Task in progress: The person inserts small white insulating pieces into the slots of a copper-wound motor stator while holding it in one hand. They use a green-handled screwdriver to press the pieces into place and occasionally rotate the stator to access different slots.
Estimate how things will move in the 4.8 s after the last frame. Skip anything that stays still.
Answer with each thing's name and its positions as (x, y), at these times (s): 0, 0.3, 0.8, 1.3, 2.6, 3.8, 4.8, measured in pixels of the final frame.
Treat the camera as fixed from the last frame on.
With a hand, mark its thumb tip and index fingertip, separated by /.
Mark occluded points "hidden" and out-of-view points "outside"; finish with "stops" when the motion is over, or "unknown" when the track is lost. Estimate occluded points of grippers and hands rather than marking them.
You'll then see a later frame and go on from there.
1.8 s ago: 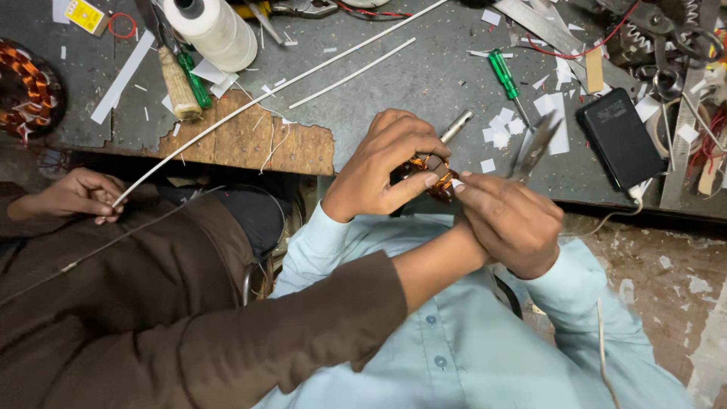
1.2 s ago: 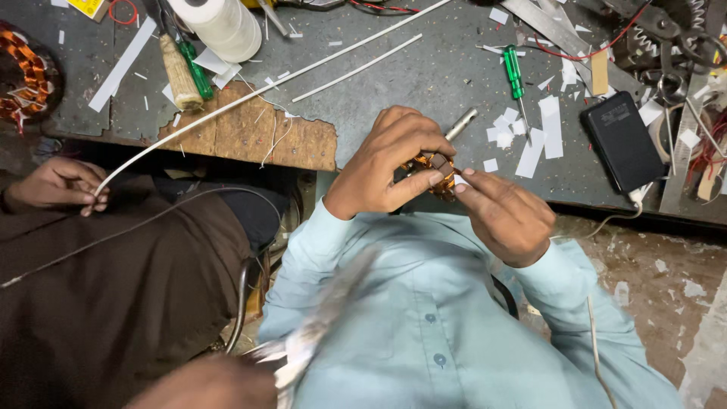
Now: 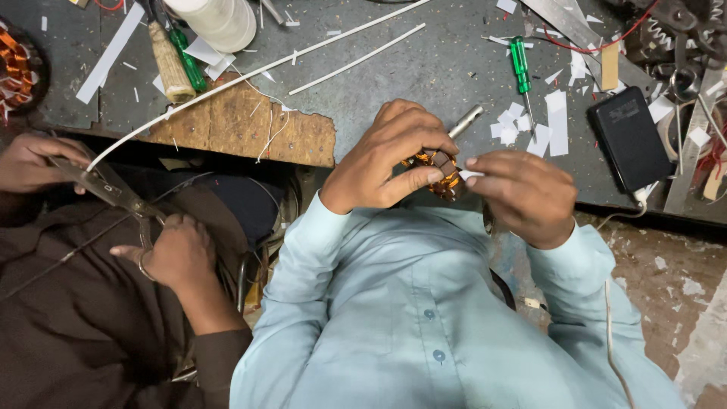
copper-wound stator with shaft: (436, 169) (434, 170) (437, 166) (424, 169) (419, 170) (406, 166) (410, 135)
small white insulating piece: (469, 175) (460, 182) (458, 172) (447, 173) (444, 175) (426, 174) (435, 183)
left hand: (436, 177)/(447, 148) (437, 178)/(446, 153) (442, 175)/(454, 132) (422, 178)/(435, 129) (417, 176)/(430, 130) (403, 190)/(421, 143) (420, 193)/(418, 159)
right hand: (478, 181)/(476, 179) (466, 197)/(457, 187) (466, 178)/(462, 172) (451, 173)/(457, 171) (445, 174)/(454, 174) (427, 178)/(437, 175) (436, 183)/(442, 189)

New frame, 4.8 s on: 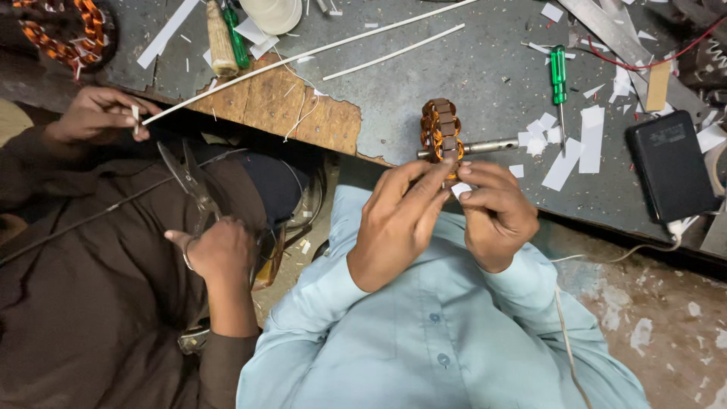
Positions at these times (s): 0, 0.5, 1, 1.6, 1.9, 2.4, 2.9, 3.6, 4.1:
copper-wound stator with shaft: (442, 139) (451, 142) (472, 146) (477, 152) (477, 154) (484, 156) (483, 161) (469, 151) (450, 154)
small white insulating piece: (461, 190) (489, 196) hidden hidden hidden hidden hidden hidden hidden
left hand: (444, 196)/(445, 162) (449, 194)/(450, 166) (467, 199)/(477, 169) (467, 192)/(467, 177) (456, 200)/(471, 187) (458, 203)/(469, 197) (449, 203)/(458, 203) (455, 190)/(440, 190) (454, 203)/(441, 204)
right hand: (462, 190)/(467, 196) (488, 196)/(500, 199) (488, 178)/(492, 172) (482, 183)/(486, 177) (491, 183)/(494, 170) (479, 205)/(484, 184) (474, 214)/(480, 192) (467, 191)/(478, 183) (466, 189)/(473, 180)

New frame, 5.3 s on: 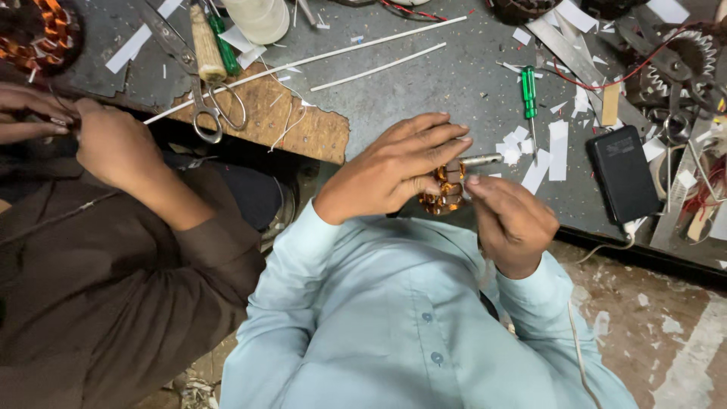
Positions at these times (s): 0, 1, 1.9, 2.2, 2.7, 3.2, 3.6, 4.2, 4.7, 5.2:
copper-wound stator with shaft: (441, 182) (442, 185) (451, 181) (449, 181) (449, 182) (452, 180) (428, 166) (419, 167) (424, 170) (439, 177)
small white insulating piece: (466, 178) (476, 188) (474, 176) (478, 173) (486, 166) (493, 160) (452, 173) (446, 183) (449, 182) (462, 189)
left hand: (439, 191)/(467, 140) (456, 178)/(482, 139) (461, 171)/(486, 138) (457, 173)/(483, 140) (459, 169)/(485, 139) (458, 176)/(484, 142) (421, 189)/(415, 142) (419, 198)/(407, 193) (430, 202)/(420, 191) (446, 202)/(452, 154)
right hand: (475, 188)/(477, 180) (482, 194)/(476, 192) (487, 186)/(480, 180) (480, 182)/(481, 174) (481, 175)/(482, 166) (497, 168)/(499, 161) (457, 182)/(464, 174) (452, 189)/(460, 182) (457, 186)/(463, 181) (472, 193)/(477, 187)

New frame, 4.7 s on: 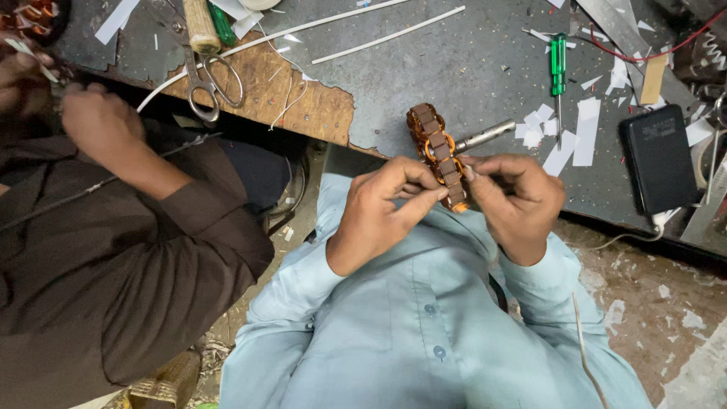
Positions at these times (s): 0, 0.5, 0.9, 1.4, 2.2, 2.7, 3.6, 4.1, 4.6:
copper-wound stator with shaft: (438, 157) (455, 167) (457, 172) (462, 174) (461, 155) (440, 148) stops
small white insulating piece: (466, 169) (479, 178) (478, 179) hidden hidden hidden hidden hidden hidden
left hand: (444, 192)/(433, 181) (461, 194)/(470, 142) (458, 197)/(466, 145) (463, 197)/(471, 144) (443, 186)/(445, 176) (431, 180)/(426, 180) (427, 175)/(429, 169) (431, 184)/(428, 169) (425, 179)/(425, 168)
right hand: (474, 173)/(481, 169) (490, 183)/(496, 176) (482, 188)/(482, 169) (479, 187)/(475, 180) (483, 183)/(477, 180) (465, 175)/(465, 171) (466, 180)/(462, 168) (462, 179)/(460, 171) (459, 177)/(457, 169)

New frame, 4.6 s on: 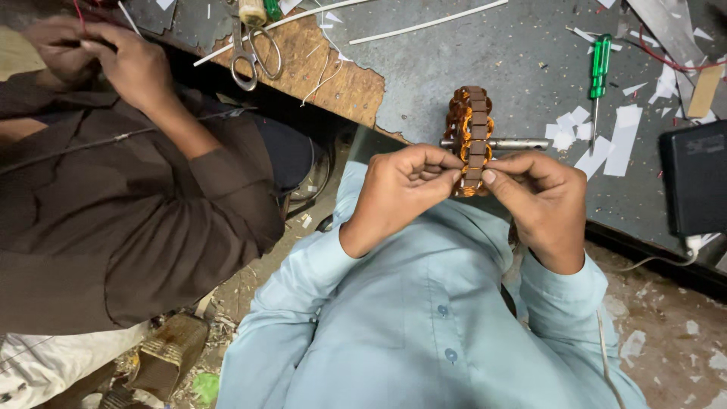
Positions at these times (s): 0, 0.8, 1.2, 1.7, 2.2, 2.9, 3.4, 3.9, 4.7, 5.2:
copper-wound stator with shaft: (471, 141) (472, 150) (497, 132) (501, 140) (511, 146) (508, 156) (507, 157) (514, 157) (519, 151) (520, 156)
small white insulating piece: hidden hidden hidden hidden hidden hidden hidden (641, 211) (567, 179) (550, 163)
long white paper strip: (622, 140) (622, 140) (622, 140) (622, 140) (622, 140) (622, 140) (656, 179) (650, 180) stops
left hand: (456, 173)/(458, 162) (459, 172)/(456, 173) (474, 182)/(481, 162) (487, 183)/(485, 172) (493, 192)/(493, 179) (504, 203)/(529, 125) (501, 204)/(526, 127) (514, 205)/(527, 116) (536, 183)/(549, 101) (536, 189)/(558, 106)
right hand: (491, 175)/(490, 168) (490, 175)/(493, 175) (512, 173)/(511, 152) (495, 186)/(511, 181) (502, 186)/(514, 179) (632, 192)/(636, 176) (675, 198)/(694, 186) (603, 243)/(641, 220) (573, 193)/(583, 187) (546, 178)/(556, 168)

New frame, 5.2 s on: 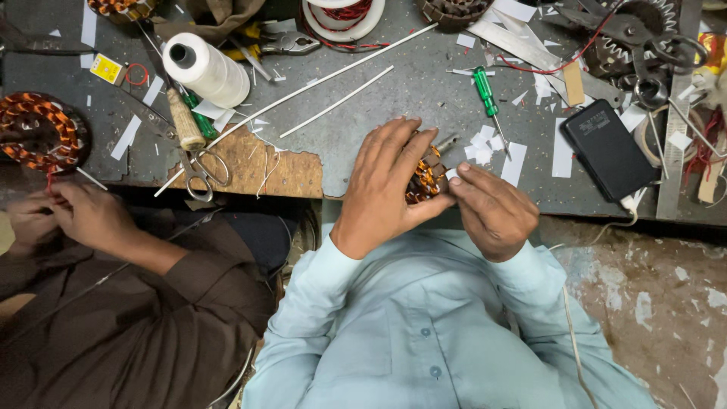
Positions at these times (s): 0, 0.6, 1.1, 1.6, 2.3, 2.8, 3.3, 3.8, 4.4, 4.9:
small white insulating piece: (452, 174) (451, 167) (453, 170) (459, 174) (468, 179) (449, 183) (462, 179) (461, 182) (457, 185) hidden
left hand: (449, 199)/(431, 131) (450, 197)/(441, 136) (452, 206)/(441, 139) (442, 218)/(433, 151) (444, 213)/(430, 145) (445, 207)/(435, 145) (453, 209)/(442, 147) (452, 212)/(448, 142) (448, 207)/(452, 140) (447, 206)/(451, 143)
right hand: (456, 185)/(457, 177) (458, 179)/(456, 168) (462, 170)/(458, 163) (450, 182)/(448, 177) (476, 196)/(473, 187) (455, 193)/(454, 185) (468, 183)/(462, 173) (480, 196)/(469, 188) (463, 194)/(456, 187) (451, 187)/(448, 179)

